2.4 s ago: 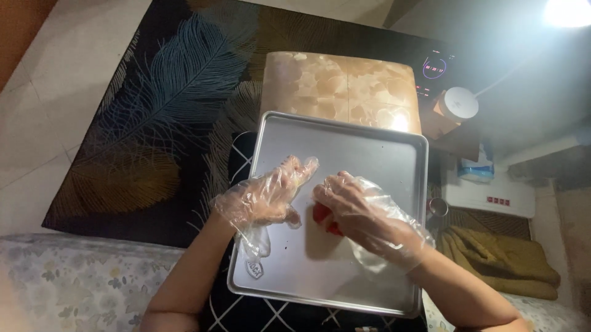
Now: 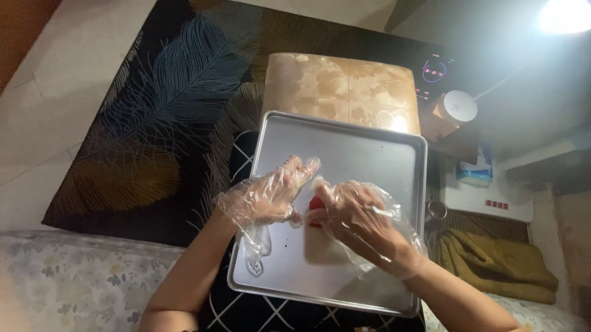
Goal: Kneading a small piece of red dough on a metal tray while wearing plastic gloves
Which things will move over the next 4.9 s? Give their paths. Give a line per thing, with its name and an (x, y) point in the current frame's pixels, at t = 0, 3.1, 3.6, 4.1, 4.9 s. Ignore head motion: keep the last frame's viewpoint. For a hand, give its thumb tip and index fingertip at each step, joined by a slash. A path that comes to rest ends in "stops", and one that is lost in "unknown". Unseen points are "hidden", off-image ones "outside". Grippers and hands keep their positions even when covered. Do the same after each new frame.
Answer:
red dough: (319, 211) (327, 213) (335, 199) (342, 220) (333, 207)
left hand: (309, 224)/(314, 165) (313, 234)/(311, 171) (302, 222)/(327, 181) (357, 238)/(366, 221) (320, 229)/(344, 224)
right hand: (319, 215)/(321, 201) (330, 226)/(328, 206) (360, 235)/(327, 217) (383, 198)/(370, 190) (378, 205)/(368, 190)

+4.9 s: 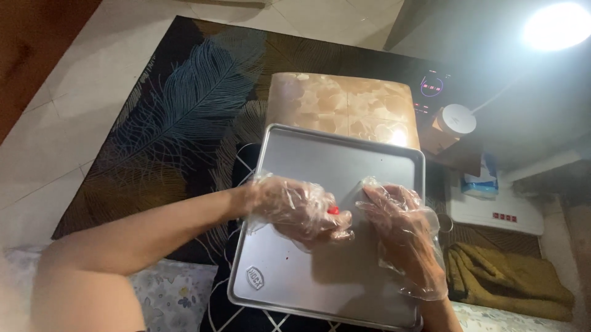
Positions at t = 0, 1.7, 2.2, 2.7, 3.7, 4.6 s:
red dough: (332, 212) (323, 222) (335, 225) (332, 230) (342, 233) hidden
left hand: (321, 234)/(344, 229) (298, 241)/(326, 206) (285, 235)/(311, 177) (286, 241)/(317, 167) (347, 241)/(347, 229) (341, 250)/(362, 234)
right hand: (378, 211)/(367, 196) (332, 245)/(312, 207) (326, 225)/(310, 213) (347, 232)/(328, 200) (363, 182)/(356, 175) (363, 187)/(356, 178)

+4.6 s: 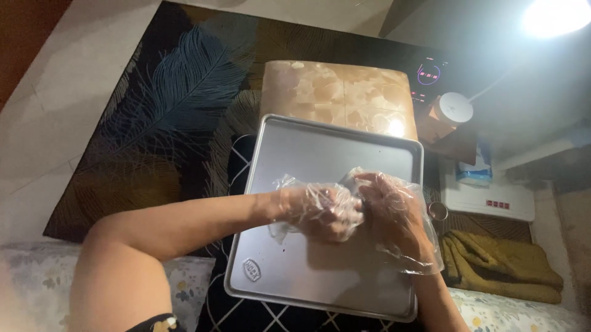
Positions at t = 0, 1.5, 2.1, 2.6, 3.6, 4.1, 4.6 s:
red dough: hidden hidden (331, 228) (329, 223) (327, 210) (324, 213) (328, 218)
left hand: (341, 246)/(362, 229) (339, 224)/(332, 223) (329, 226)/(330, 224) (287, 222)/(299, 218) (303, 197)/(313, 196) (299, 200)/(317, 195) (307, 214)/(315, 211)
right hand: (363, 182)/(356, 173) (371, 188)/(359, 180) (369, 185)/(357, 178) (339, 236)/(328, 214) (337, 203)/(332, 196) (350, 206)/(338, 185) (350, 210)/(335, 194)

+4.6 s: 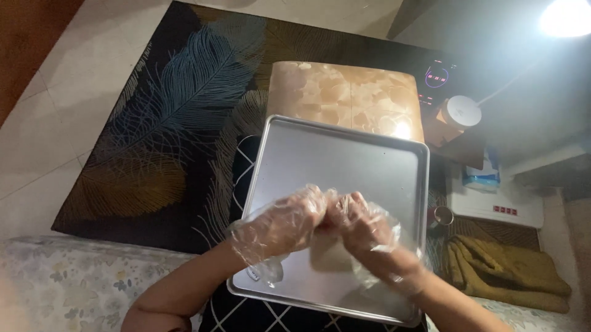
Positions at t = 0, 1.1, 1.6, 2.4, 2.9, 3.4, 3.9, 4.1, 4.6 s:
red dough: (327, 221) (325, 218) (325, 207) (324, 216) (329, 219) (304, 224) (324, 240) (334, 233) (328, 228)
left hand: (307, 217)/(315, 213) (317, 220)/(316, 213) (282, 199)/(294, 196) (291, 217)/(308, 198) (307, 210)/(326, 194) (280, 188)/(293, 181) (290, 173)/(300, 173) (287, 179)/(295, 176) (285, 180)/(289, 179)
right hand: (349, 214)/(335, 197) (340, 210)/(331, 197) (321, 226)/(319, 217) (339, 227)/(334, 216) (335, 217)/(330, 212) (297, 249)/(295, 215) (365, 253)/(330, 248) (329, 219)/(314, 216) (315, 213)/(319, 204)

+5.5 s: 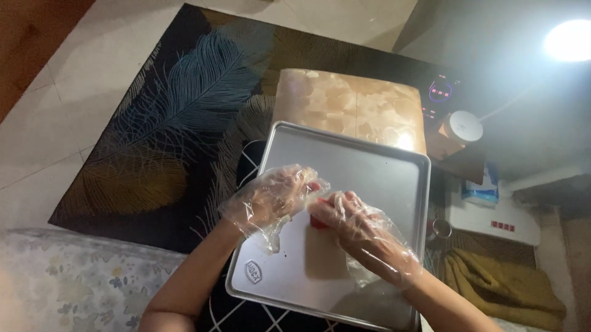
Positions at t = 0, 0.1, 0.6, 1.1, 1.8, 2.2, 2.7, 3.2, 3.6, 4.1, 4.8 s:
red dough: (319, 219) (324, 217) (330, 240) (341, 202) (323, 213) (323, 224) (335, 219) (345, 234) (328, 223) (335, 210) (326, 219)
left hand: (283, 178)/(301, 174) (278, 184)/(302, 175) (288, 178)/(306, 176) (280, 183)/(302, 172) (286, 178)/(295, 173) (281, 182)/(297, 176) (276, 187)/(297, 174) (270, 189)/(291, 178) (289, 176)/(301, 184) (253, 202)/(293, 176) (294, 167)/(307, 171)
right hand: (341, 226)/(310, 212) (337, 224)/(311, 200) (340, 243)/(311, 223) (355, 212)/(337, 191) (331, 206)/(322, 209) (322, 247)/(311, 207) (358, 226)/(336, 218) (358, 244)/(335, 212) (343, 224)/(328, 217) (375, 236)/(326, 221) (325, 222)/(326, 214)

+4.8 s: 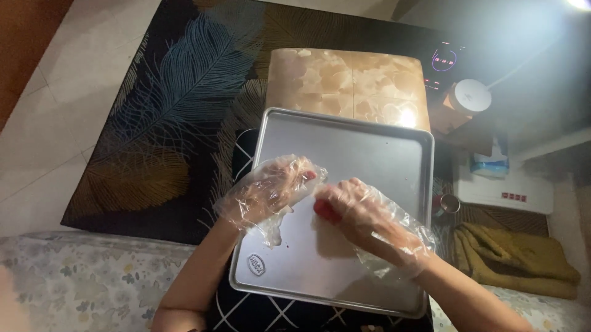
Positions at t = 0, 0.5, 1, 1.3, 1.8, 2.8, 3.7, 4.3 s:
red dough: (326, 210) (329, 202) (322, 214) (335, 202) (324, 213) (319, 205) (328, 207) (325, 207)
left hand: (288, 159)/(303, 162) (284, 166)/(298, 166) (279, 171)/(292, 169) (269, 179)/(288, 167) (281, 166)/(306, 167) (304, 207)/(314, 178) (286, 166)/(312, 168) (316, 199)/(318, 172)
right hand: (325, 213)/(325, 205) (321, 241)/(315, 219) (312, 222)/(321, 218) (334, 231)/(327, 217) (334, 204)/(318, 205) (323, 208)/(311, 195) (344, 209)/(323, 190) (332, 220)/(327, 196)

